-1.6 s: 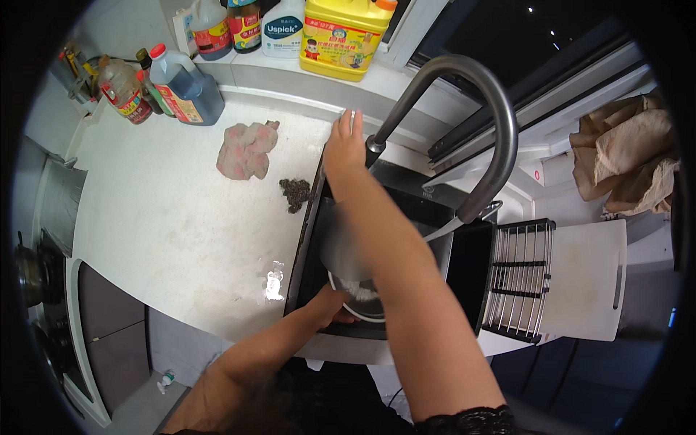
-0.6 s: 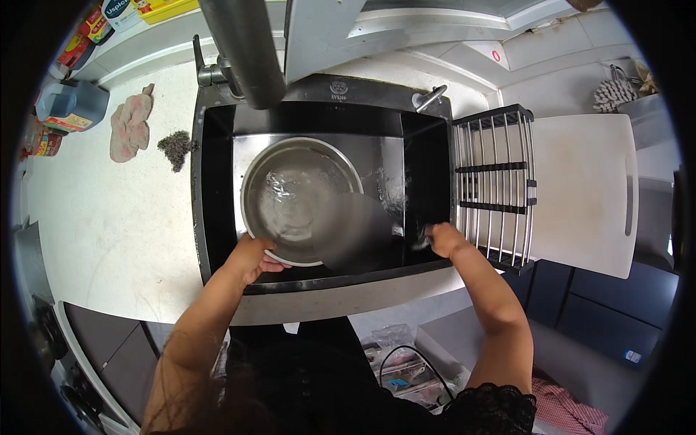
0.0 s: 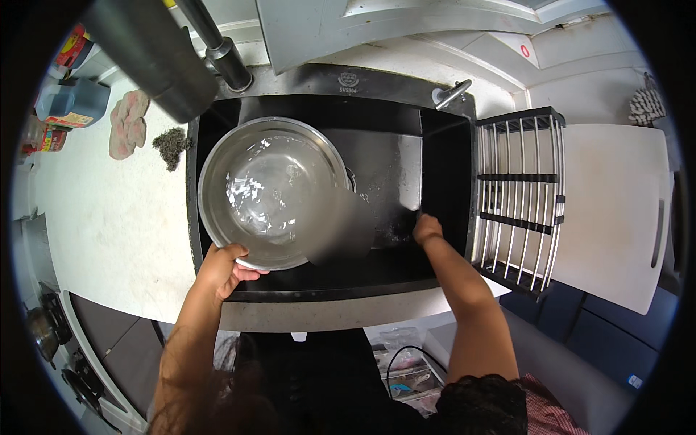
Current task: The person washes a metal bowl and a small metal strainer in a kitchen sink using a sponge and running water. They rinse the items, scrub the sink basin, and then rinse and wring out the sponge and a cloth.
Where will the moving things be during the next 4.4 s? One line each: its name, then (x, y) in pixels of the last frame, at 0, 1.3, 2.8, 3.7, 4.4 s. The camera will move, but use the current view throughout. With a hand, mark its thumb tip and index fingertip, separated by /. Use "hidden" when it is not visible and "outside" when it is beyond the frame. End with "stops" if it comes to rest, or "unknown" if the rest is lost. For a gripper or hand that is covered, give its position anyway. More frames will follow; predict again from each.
stainless steel bowl: (274, 194) (270, 177) (285, 178) (271, 191) (297, 210)
gray scouring sponge: (416, 223) (355, 227) (230, 288) (372, 237) (303, 184)
left hand: (243, 249)/(250, 243) (250, 220)/(253, 217) (238, 203)/(245, 192) (231, 233)/(238, 225) (290, 258)/(297, 249)
right hand: (416, 228)/(417, 225) (346, 218)/(346, 219) (237, 294)/(237, 280) (378, 234)/(367, 223) (312, 181)/(308, 170)

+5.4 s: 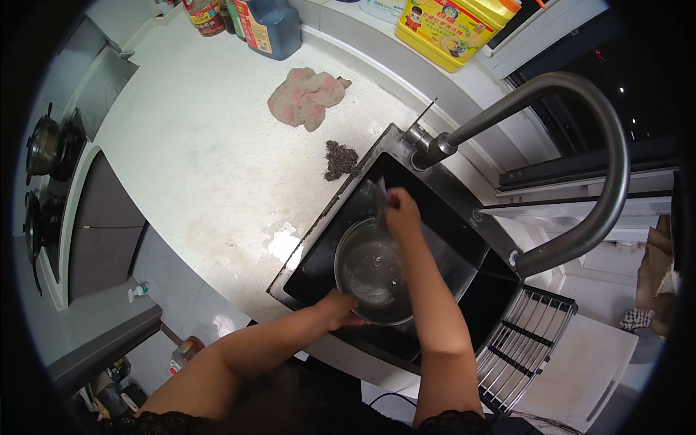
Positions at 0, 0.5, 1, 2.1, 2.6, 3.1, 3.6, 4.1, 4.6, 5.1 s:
stainless steel bowl: (381, 271) (383, 270) (392, 283) (405, 280) (402, 277) (401, 282) (400, 283) (372, 252) (404, 229) (381, 222)
gray scouring sponge: (382, 199) (394, 235) (363, 210) (308, 268) (308, 275) (328, 248) (397, 252) (384, 319) (307, 282) (343, 256)
left hand: (361, 304)/(364, 294) (368, 306)/(372, 297) (377, 316)/(383, 308) (397, 306)/(398, 307) (395, 305)/(396, 304) (392, 314)/(395, 305) (383, 322)/(388, 307) (329, 269)/(334, 255) (347, 239)/(350, 228) (324, 241)/(322, 227)
right hand: (386, 210)/(387, 198) (398, 234)/(394, 225) (362, 205)/(367, 191) (309, 258)/(306, 245) (309, 263)/(305, 260) (332, 241)/(329, 230) (407, 260)/(398, 245) (394, 317)/(375, 306) (316, 290)/(302, 280) (372, 276)/(372, 260)

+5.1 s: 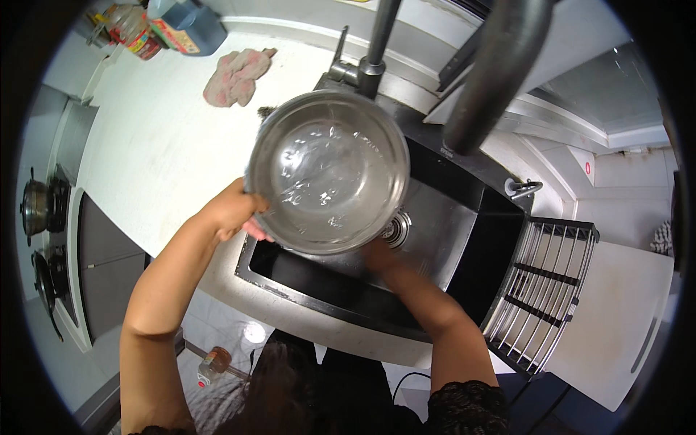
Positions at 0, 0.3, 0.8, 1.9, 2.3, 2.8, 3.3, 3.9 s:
stainless steel bowl: (327, 173) (295, 198) (262, 231) (239, 221) (259, 224) (281, 227) (292, 220) (331, 215)
gray scouring sponge: (320, 227) (339, 207) (366, 176) (357, 226) (371, 233) (388, 237) (401, 211) (418, 224)
left hand: (265, 206)/(269, 194) (236, 240)/(233, 223) (217, 286)/(217, 271) (209, 286)/(212, 275) (223, 289)/(222, 272) (242, 286)/(243, 271) (257, 275)/(257, 261) (296, 264)/(298, 254)
right hand: (357, 242)/(354, 225) (336, 218)/(337, 203) (367, 174)/(375, 173) (370, 238)/(356, 234) (367, 239)/(375, 235) (398, 238)/(401, 230) (410, 222)/(408, 208) (424, 229)/(428, 214)

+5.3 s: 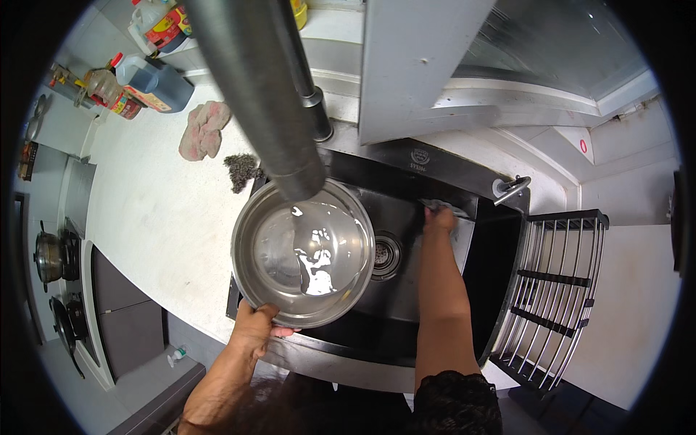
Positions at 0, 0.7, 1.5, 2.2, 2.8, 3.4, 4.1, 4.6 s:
stainless steel bowl: (303, 253) (284, 251) (308, 257) (418, 275) (309, 259) (355, 282) (230, 231) (211, 200)
gray scouring sponge: (438, 207) (405, 210) (415, 297) (465, 325) (450, 303) (456, 309) (439, 310) (431, 299)
left hand: (274, 309)/(275, 294) (261, 307)/(261, 293) (275, 309)/(280, 294) (377, 303)/(379, 288) (260, 286)/(264, 251) (294, 294)/(308, 269) (168, 263)/(183, 230) (168, 247)/(178, 223)
right hand: (439, 204)/(444, 201) (399, 221)/(400, 214) (412, 290)/(413, 283) (465, 331)/(464, 323) (451, 300)/(447, 301) (461, 294)/(456, 303) (445, 291)/(440, 297) (435, 286)/(431, 290)

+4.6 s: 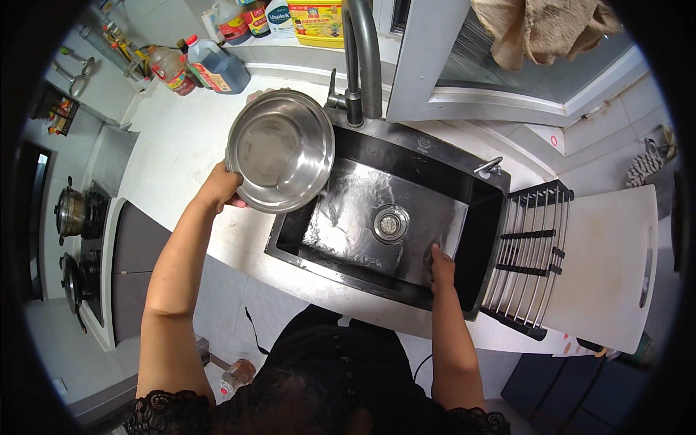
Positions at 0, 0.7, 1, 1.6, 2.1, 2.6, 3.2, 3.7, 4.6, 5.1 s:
stainless steel bowl: (280, 151) (305, 151) (335, 165) (364, 188) (397, 203) (358, 198) (366, 211) (360, 213) (368, 195) (363, 200)
gray scouring sponge: (431, 259) (427, 256) (427, 255) (431, 258) (433, 255) (421, 244) (399, 260) (396, 258) (387, 206) (385, 232)
left hand: (240, 179)/(247, 167) (274, 188)/(266, 164) (301, 197)/(287, 170) (324, 216)/(312, 180) (345, 225)/(350, 183) (331, 230)/(335, 225) (329, 104)/(338, 83) (320, 154)/(311, 127) (328, 216)/(321, 191) (329, 216)/(329, 207)
right hand: (434, 246)/(431, 253) (430, 243)/(430, 250) (430, 243)/(428, 249) (435, 245)/(433, 250) (437, 242)/(433, 251) (427, 229)/(424, 239) (399, 240)/(400, 243) (397, 238)/(398, 242) (370, 230)/(371, 205) (379, 238)/(375, 228)

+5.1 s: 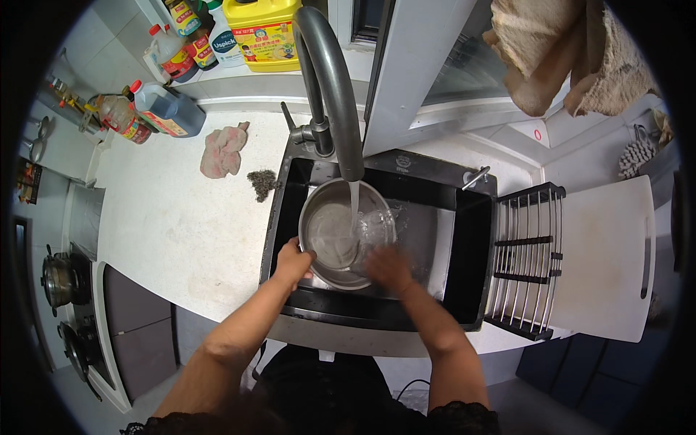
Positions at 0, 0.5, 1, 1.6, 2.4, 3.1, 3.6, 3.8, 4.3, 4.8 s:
stainless steel bowl: (346, 233) (344, 236) (344, 232) (353, 228) (363, 254) (352, 244) (342, 232) (346, 230) (349, 235) (350, 234)
gray scouring sponge: (374, 261) (360, 275) (336, 269) (335, 270) (400, 276) (359, 227) (389, 242) (363, 230) (355, 235) (397, 230)
left hand: (315, 259)/(312, 247) (316, 268)/(315, 261) (322, 265)/(321, 257) (323, 267)/(309, 239) (317, 253)/(318, 251) (339, 224)/(334, 243) (297, 222)/(319, 234) (305, 222)/(326, 233) (325, 222)/(341, 231) (306, 207)/(325, 214)
right hand: (370, 268)/(363, 258) (360, 283)/(358, 277) (348, 284)/(342, 275) (341, 283)/(336, 259) (398, 282)/(399, 270) (354, 241)/(358, 225) (384, 241)/(379, 234) (356, 240)/(369, 223) (350, 253)/(351, 235) (399, 228)/(383, 227)

